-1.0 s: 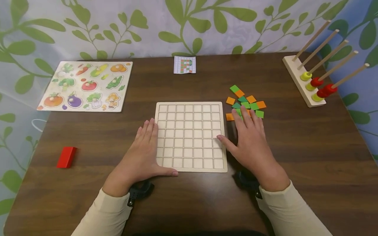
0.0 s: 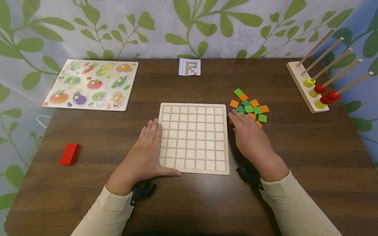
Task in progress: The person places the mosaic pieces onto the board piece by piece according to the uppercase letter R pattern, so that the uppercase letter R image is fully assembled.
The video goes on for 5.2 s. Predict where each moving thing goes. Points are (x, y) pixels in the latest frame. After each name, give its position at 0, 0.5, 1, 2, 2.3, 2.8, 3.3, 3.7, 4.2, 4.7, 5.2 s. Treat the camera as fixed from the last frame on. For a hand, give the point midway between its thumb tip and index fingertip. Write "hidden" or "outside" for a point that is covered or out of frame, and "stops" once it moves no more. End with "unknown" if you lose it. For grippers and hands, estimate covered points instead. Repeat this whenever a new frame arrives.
orange square mosaic tile: (231, 121) (232, 120) (232, 120) (204, 120) (193, 121) (184, 118) stops
right hand: (235, 122) (233, 122) (234, 121) (205, 125) (194, 125) (185, 121) (183, 122) (184, 121) (187, 120) (204, 115) (236, 114)

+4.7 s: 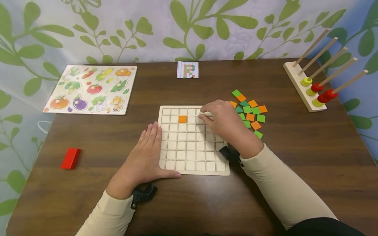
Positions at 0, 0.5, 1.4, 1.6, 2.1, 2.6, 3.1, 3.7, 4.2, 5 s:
right hand: (203, 116) (234, 115) (256, 121) (254, 123) (252, 124) (251, 125) (250, 125) (247, 127) stops

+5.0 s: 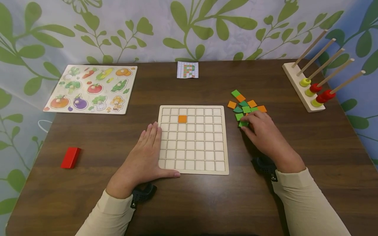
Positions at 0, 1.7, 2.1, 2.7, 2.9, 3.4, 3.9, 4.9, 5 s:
light green square mosaic tile: (243, 124) (216, 117) (208, 117) (198, 119) (195, 119) (192, 119) stops
right hand: (245, 126) (217, 119) (209, 120) (198, 123) (196, 123) (192, 121) stops

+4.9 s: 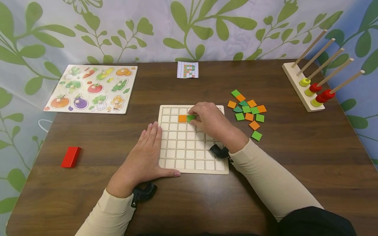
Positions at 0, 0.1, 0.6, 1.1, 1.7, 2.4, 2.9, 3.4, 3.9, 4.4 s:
right hand: (192, 120) (192, 120) (202, 120) (220, 120) (242, 118) (254, 122) (255, 123) (255, 124) stops

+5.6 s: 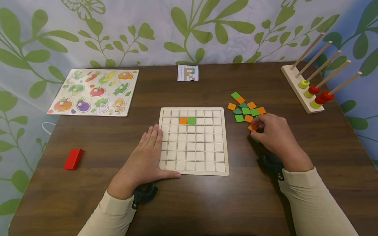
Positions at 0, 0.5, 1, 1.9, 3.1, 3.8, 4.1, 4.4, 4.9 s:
orange square mosaic tile: (253, 127) (252, 127) (251, 127) (238, 126) (208, 122) (200, 121) stops
right hand: (255, 129) (254, 129) (254, 129) (240, 128) (210, 124) (202, 123) (202, 122) (203, 122) (212, 121)

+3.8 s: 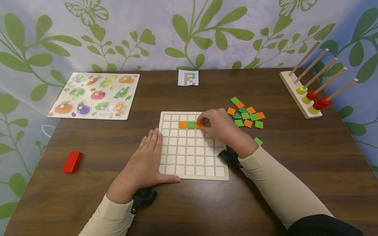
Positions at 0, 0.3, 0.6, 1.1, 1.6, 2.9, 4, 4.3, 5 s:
right hand: (202, 126) (202, 126) (203, 125) (212, 125) (226, 124) (240, 119) (238, 118) stops

